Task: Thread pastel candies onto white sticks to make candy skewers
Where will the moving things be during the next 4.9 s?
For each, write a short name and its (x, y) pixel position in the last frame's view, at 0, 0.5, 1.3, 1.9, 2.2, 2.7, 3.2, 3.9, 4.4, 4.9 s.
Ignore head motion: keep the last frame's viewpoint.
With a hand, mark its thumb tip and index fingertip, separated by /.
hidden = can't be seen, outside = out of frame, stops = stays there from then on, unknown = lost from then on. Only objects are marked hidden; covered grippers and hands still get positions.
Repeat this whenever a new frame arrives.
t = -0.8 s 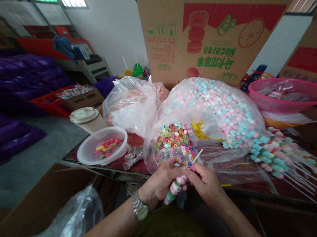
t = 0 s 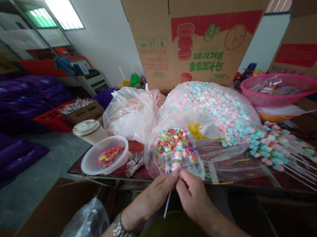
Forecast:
wrapped pastel candy skewer: (177, 161) (244, 175) hidden hidden hidden hidden hidden hidden hidden hidden
pastel candy skewer, mostly blue: hidden hidden hidden hidden hidden hidden (255, 147) (238, 164) (237, 168) (230, 176)
clear printed candy wrapper: hidden hidden (173, 155) (189, 165) (194, 164) (210, 159) (200, 152) (200, 158) (199, 160) hidden
left hand: (180, 173)/(185, 188) (203, 182)/(199, 188) (178, 148)/(176, 149) (201, 173)/(200, 177) (204, 173)/(203, 172) (207, 159)/(206, 165) (197, 152)/(201, 154) (201, 156)/(191, 167) (199, 156)/(194, 168) unknown
right hand: (176, 178)/(179, 190) (236, 182)/(234, 178) (211, 182)/(209, 175) (210, 174)/(211, 178) (214, 175)/(215, 179) (256, 145)/(256, 154) (281, 157)/(274, 153) (276, 182)/(266, 173) (276, 186)/(264, 178) (267, 192)/(257, 185)

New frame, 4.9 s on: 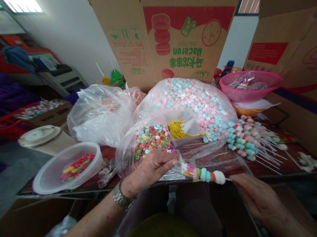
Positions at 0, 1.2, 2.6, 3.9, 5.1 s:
pastel candy skewer, mostly blue: (207, 176) (161, 174) (164, 167) (159, 156) (149, 201)
clear printed candy wrapper: hidden (154, 148) (159, 160) (158, 155) (149, 202)
right hand: (239, 188)/(230, 181) (168, 201)/(164, 208) (180, 189)/(176, 197) (174, 174)/(171, 177) (172, 189)/(164, 184)

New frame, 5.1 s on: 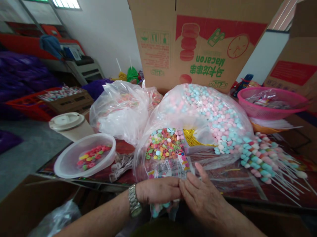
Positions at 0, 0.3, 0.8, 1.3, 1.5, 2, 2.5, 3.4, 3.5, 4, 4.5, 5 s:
pastel candy skewer, mostly blue: (163, 205) (162, 209) (169, 172) (161, 172) (162, 174) (161, 175) (165, 181) (168, 196) (167, 199) (172, 184) (169, 194) (171, 156)
clear printed candy wrapper: (163, 207) (162, 210) (169, 172) (161, 172) (162, 174) (161, 175) (165, 181) (167, 198) (166, 201) (172, 184) (168, 197) (171, 154)
gold twist tie: hidden hidden hidden hidden hidden (194, 135) (169, 167) (179, 178) (179, 177) (177, 176) (176, 173) (171, 184)
left hand: (189, 197)/(183, 206) (183, 209)/(181, 215) (177, 172)/(179, 177) (168, 157)/(166, 161) (170, 160)/(168, 162) (169, 162)/(167, 165) (173, 166)/(172, 166) (178, 178)/(177, 179) (178, 181)/(177, 183) (176, 177)/(175, 181) (121, 165)/(154, 177) (172, 176)/(174, 186)
right hand: (187, 197)/(178, 190) (188, 201)/(183, 198) (196, 149)/(196, 155) (194, 136)/(194, 138) (197, 132)/(196, 136) (192, 136)/(193, 135) (180, 167)/(179, 173) (178, 180)/(175, 175) (178, 183)/(174, 177) (181, 178)/(176, 183) (174, 187)/(173, 198) (175, 184)/(173, 200)

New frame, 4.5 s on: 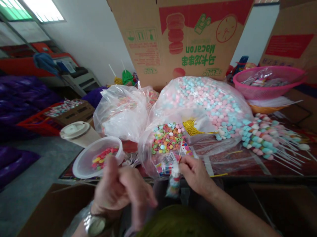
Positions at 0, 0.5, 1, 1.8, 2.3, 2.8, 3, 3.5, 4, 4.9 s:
pastel candy skewer, mostly blue: (175, 178) (172, 146) outside hidden hidden hidden hidden hidden hidden hidden
clear printed candy wrapper: (174, 180) (172, 144) outside hidden hidden hidden hidden hidden hidden hidden
pastel candy skewer, pink and blue: hidden hidden hidden hidden hidden (265, 142) (240, 146) (216, 170) (221, 160) (220, 171)
clear printed candy wrapper: hidden hidden (175, 151) (181, 153) (194, 159) (190, 151) (190, 151) (193, 164) (193, 156) (194, 160)
gold twist tie: (179, 160) (175, 170) hidden hidden hidden hidden hidden hidden hidden hidden
left hand: (127, 157)/(159, 165) (175, 162)/(179, 171) (181, 150)/(176, 144) (185, 158)/(184, 162) (202, 164)/(199, 170) (189, 155)/(193, 154) (189, 155)/(194, 154) (195, 160)/(195, 158) (192, 156)/(194, 157) (195, 159)/(195, 160)
right hand: (179, 172)/(179, 181) (179, 169)/(180, 183) outside (191, 158)/(189, 161) (207, 159)/(209, 171) (282, 144)/(275, 148) (267, 163)/(258, 154) (245, 179)/(235, 175) (246, 178)/(237, 172) (246, 187)/(234, 181)

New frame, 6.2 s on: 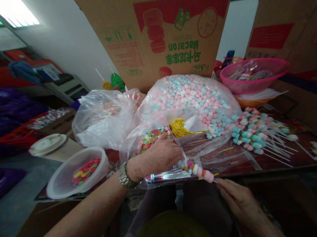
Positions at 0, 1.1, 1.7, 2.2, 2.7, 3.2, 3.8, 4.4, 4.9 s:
pastel candy skewer, pink and blue: (198, 170) (197, 167) (176, 161) (167, 160) (164, 157) (157, 151) (158, 158) (165, 154) (168, 148)
clear printed candy wrapper: (179, 161) (177, 158) (157, 144) (160, 151) (161, 153) (154, 149) (157, 157) (163, 153) (167, 146)
left hand: (182, 157)/(177, 162) (177, 155)/(169, 164) (155, 140)/(136, 130) (163, 147)/(173, 156) (171, 145)/(172, 154) (158, 144)/(167, 149) (148, 133)/(148, 141) (166, 147)/(174, 160) (188, 172)/(189, 184)
right hand: (221, 188)/(210, 183) (224, 182)/(213, 172) (186, 182)/(187, 196) (174, 180)/(175, 196) (172, 174)/(176, 189) (175, 181)/(177, 193) (185, 182)/(185, 187) (176, 176)/(177, 186) (187, 170)/(184, 176)

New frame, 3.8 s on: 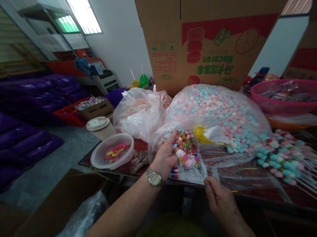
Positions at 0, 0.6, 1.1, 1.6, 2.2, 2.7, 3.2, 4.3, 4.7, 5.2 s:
pastel candy skewer, pink and blue: (182, 155) (189, 153) (194, 148) (194, 174) (190, 187) (188, 181) (187, 176) (186, 186) (186, 186) (183, 197)
clear printed candy wrapper: (181, 154) (188, 151) (193, 147) (194, 174) (190, 187) (188, 181) (187, 176) (186, 186) (186, 186) (182, 199)
gold twist tie: hidden hidden hidden hidden hidden hidden (220, 142) (194, 168) (195, 170) (196, 179)
left hand: (177, 130)/(177, 138) (194, 147)/(197, 161) (214, 174)/(212, 187) (202, 176)/(200, 175) (201, 177)/(201, 185) (202, 208)/(198, 207) (193, 165)/(191, 174) (196, 171)/(198, 175) (196, 168)/(193, 180) (196, 179)/(198, 179)
right hand: (204, 185)/(202, 190) (198, 176)/(196, 186) (209, 173)/(204, 179) (224, 176)/(228, 187) (215, 170)/(210, 171) (202, 212)/(206, 228) (232, 142)/(230, 144) (198, 170)/(193, 170) (195, 173)/(199, 155) (194, 182)/(190, 187)

